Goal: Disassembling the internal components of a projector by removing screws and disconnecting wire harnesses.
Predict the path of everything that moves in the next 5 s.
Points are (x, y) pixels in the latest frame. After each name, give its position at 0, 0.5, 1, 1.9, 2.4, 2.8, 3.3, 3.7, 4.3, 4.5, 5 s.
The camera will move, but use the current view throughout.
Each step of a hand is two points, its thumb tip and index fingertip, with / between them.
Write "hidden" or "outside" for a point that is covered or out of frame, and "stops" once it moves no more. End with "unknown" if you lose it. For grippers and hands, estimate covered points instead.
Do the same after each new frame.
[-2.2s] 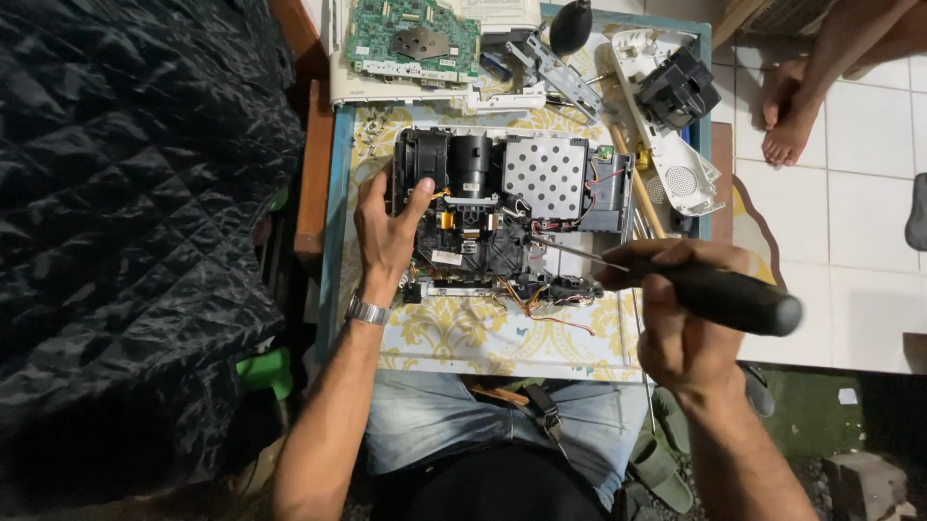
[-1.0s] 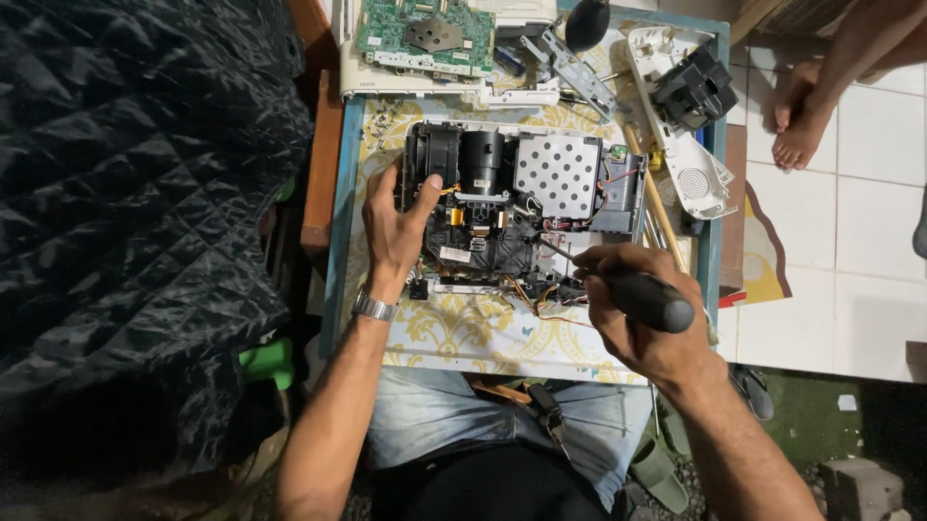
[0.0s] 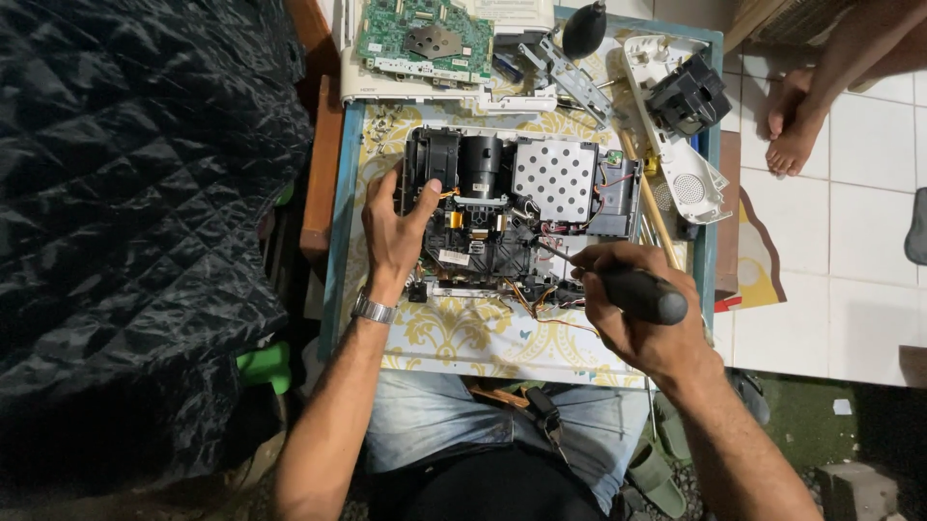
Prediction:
long black-handled screwdriver: (614, 281) (606, 275) (591, 224) (609, 180) (583, 166) (581, 168) (595, 176) (590, 177) (577, 176) (575, 176) (571, 170)
left hand: (434, 188)/(405, 169) (416, 177)/(404, 165) (413, 168)/(417, 187) (610, 210)/(631, 167) (637, 171)/(587, 134) (643, 193)/(631, 143) (613, 209)/(655, 138) (627, 221)/(646, 121) (607, 227)/(589, 157) (577, 217)/(584, 202) (563, 209)/(562, 210)
right hand: (582, 275)/(599, 260) (572, 263)/(589, 258) (567, 229)/(578, 226) (560, 197)/(552, 166) (583, 184)/(552, 150) (567, 202)/(559, 185) (567, 210)/(575, 233) (574, 224)/(584, 246) (562, 219)/(552, 214) (549, 220)/(545, 216) (547, 222)/(540, 223)

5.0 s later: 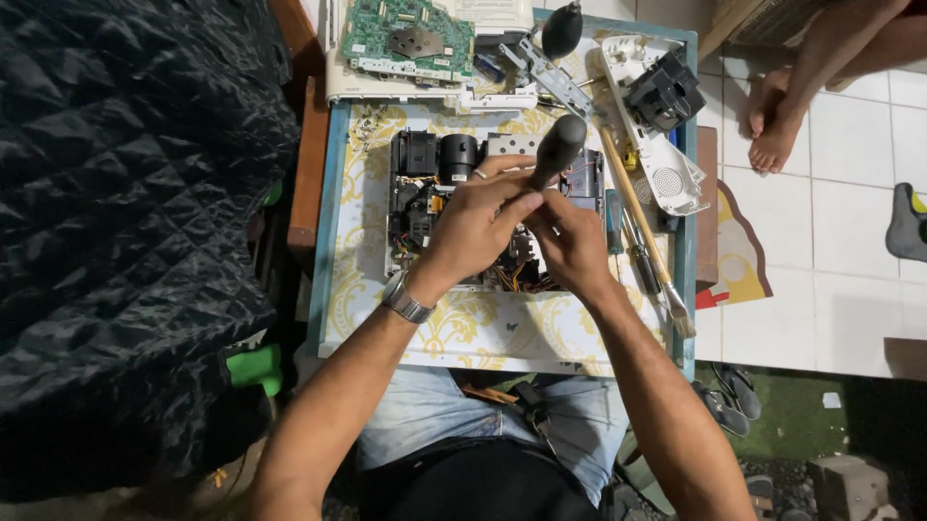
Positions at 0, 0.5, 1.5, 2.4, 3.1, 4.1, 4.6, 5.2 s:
long black-handled screwdriver: (550, 162) (569, 156) (631, 158) (683, 155) (717, 193) (733, 198) (625, 243) (633, 307)
left hand: (542, 199)/(541, 200) (545, 210)/(522, 185) (494, 222)/(506, 207) (364, 144)/(366, 129) (396, 166)/(393, 176) (417, 163)/(372, 163) (421, 165)/(397, 178) (419, 172)/(395, 175)
right hand: (529, 215)/(523, 216) (525, 209)/(521, 203) (551, 203)/(550, 158) (566, 196)/(569, 148) (586, 197)/(600, 175) (719, 215)/(710, 185) (596, 250)/(613, 223) (596, 323)/(618, 283)

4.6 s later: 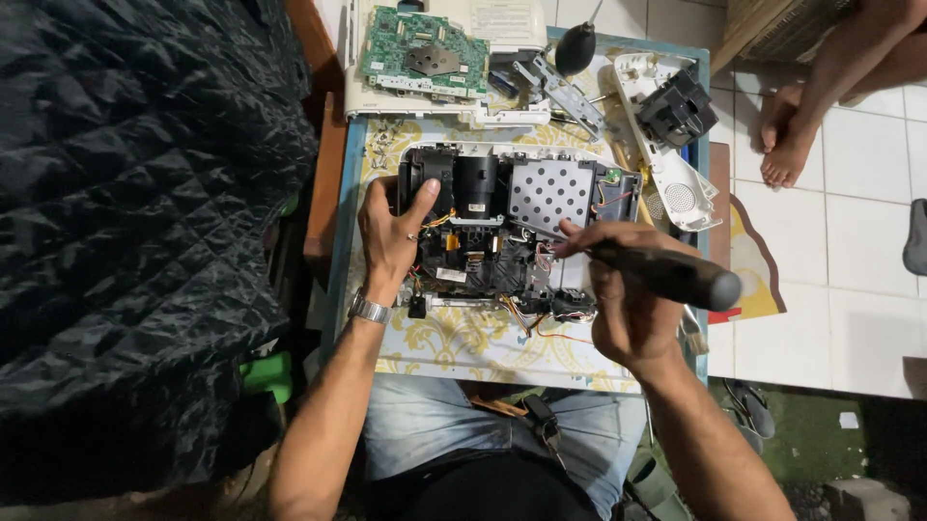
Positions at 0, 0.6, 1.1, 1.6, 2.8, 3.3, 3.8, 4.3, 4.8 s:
long black-handled screwdriver: (637, 262) (644, 325) (641, 348) (613, 327) (575, 241) (566, 184) (535, 186) (522, 177) (529, 138)
left hand: (434, 181)/(409, 192) (432, 187)/(407, 189) (429, 185)/(406, 192) (433, 185)/(408, 191) (429, 180)/(410, 195) (427, 171)/(404, 197) (381, 158)/(378, 200) (516, 208)/(538, 186) (531, 191)/(508, 198)
right hand: (608, 269)/(625, 242) (608, 340)/(630, 301) (597, 342)/(623, 327) (572, 309)/(590, 308) (550, 238)/(602, 190) (537, 197)/(566, 172) (507, 171)/(581, 177) (488, 188)/(526, 135) (491, 163)/(531, 108)

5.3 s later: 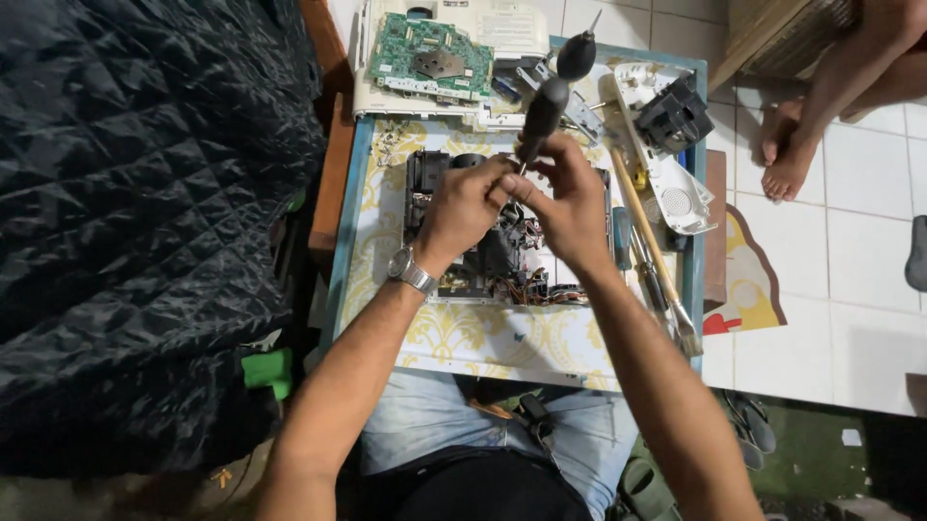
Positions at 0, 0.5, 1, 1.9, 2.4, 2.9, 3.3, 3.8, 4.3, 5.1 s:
long black-handled screwdriver: (536, 133) (536, 136) (543, 138) (536, 153) (563, 146) (571, 147) (598, 135) (735, 115) (721, 141) (768, 205)
left hand: (512, 175)/(516, 181) (515, 182)/(505, 192) (513, 190)/(500, 194) (516, 198)/(499, 200) (489, 193)/(491, 193) (483, 202)/(500, 193) (487, 203)/(503, 183) (407, 167)/(404, 156) (381, 155)/(384, 128) (451, 223)/(434, 179)
right hand: (504, 176)/(523, 147) (509, 176)/(511, 165) (505, 181)/(512, 164) (503, 183)/(503, 160) (530, 180)/(533, 129) (537, 182)/(553, 118) (547, 163)/(572, 95) (655, 148)/(705, 89) (649, 172)/(690, 125) (734, 223)/(756, 207)

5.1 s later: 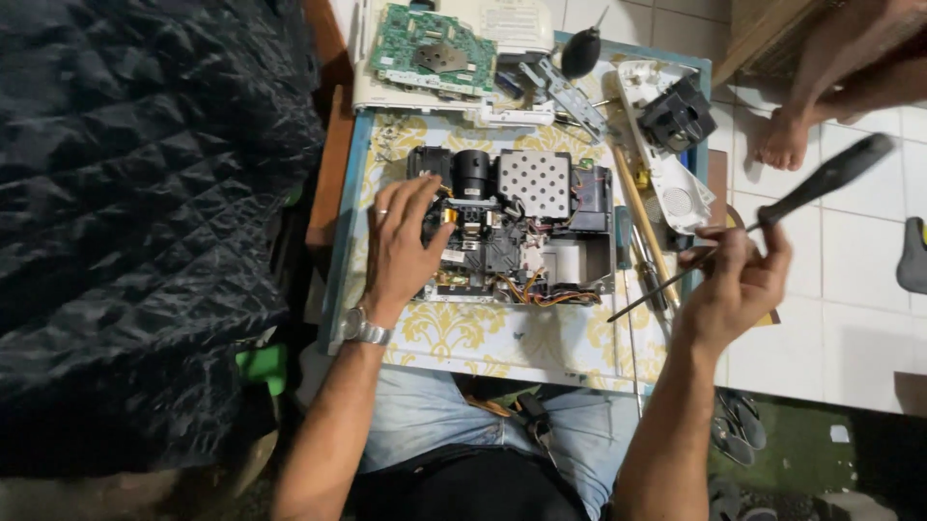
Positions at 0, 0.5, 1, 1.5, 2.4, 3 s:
long black-handled screwdriver: (775, 213) (658, 226) (637, 208) (633, 213) stops
left hand: (453, 223)/(437, 178) (462, 265)/(444, 216) (461, 260)/(432, 217) (444, 269)/(429, 219) (445, 270)/(432, 223) (440, 267)/(423, 239)
right hand: (740, 230)/(762, 215) (648, 238)/(661, 223) (630, 234)/(645, 221) (638, 240)/(648, 223) (520, 296)/(544, 267) (527, 281)/(545, 271)

